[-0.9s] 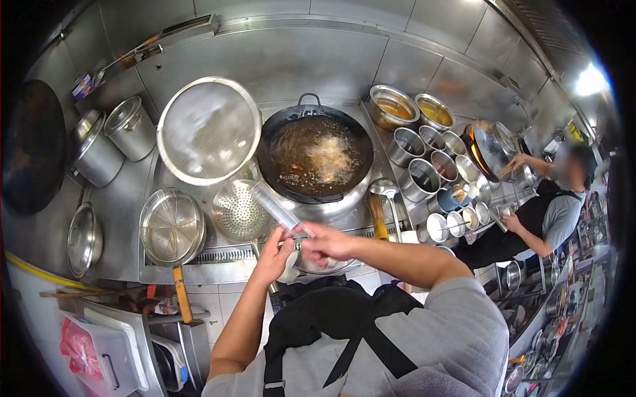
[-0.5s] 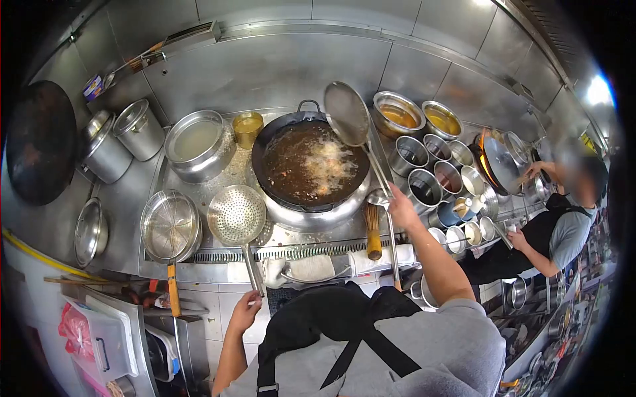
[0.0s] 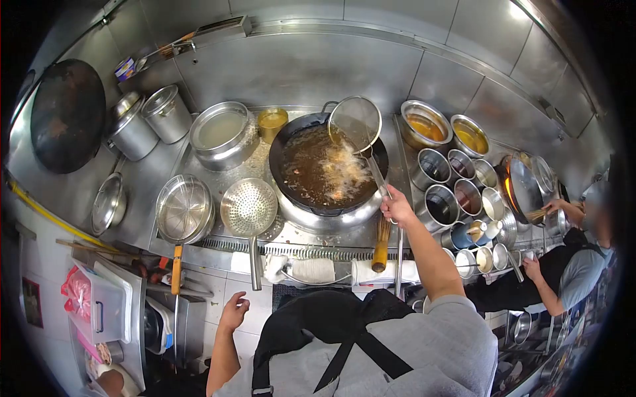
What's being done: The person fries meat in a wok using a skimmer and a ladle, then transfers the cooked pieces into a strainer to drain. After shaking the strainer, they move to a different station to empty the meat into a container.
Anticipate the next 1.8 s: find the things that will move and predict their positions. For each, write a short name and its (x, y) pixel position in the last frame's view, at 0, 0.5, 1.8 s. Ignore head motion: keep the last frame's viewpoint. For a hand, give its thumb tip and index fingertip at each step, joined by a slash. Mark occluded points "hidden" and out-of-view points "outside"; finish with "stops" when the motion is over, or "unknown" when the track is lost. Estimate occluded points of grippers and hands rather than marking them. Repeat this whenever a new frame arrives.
long-handled fine mesh skimmer: (355, 124) (336, 149) (246, 80)
left hand: (248, 301)/(244, 292) (234, 355)/(235, 354) (224, 341)/(225, 341)
right hand: (385, 196)/(384, 184) (389, 226)/(386, 209) (283, 152)/(283, 130)

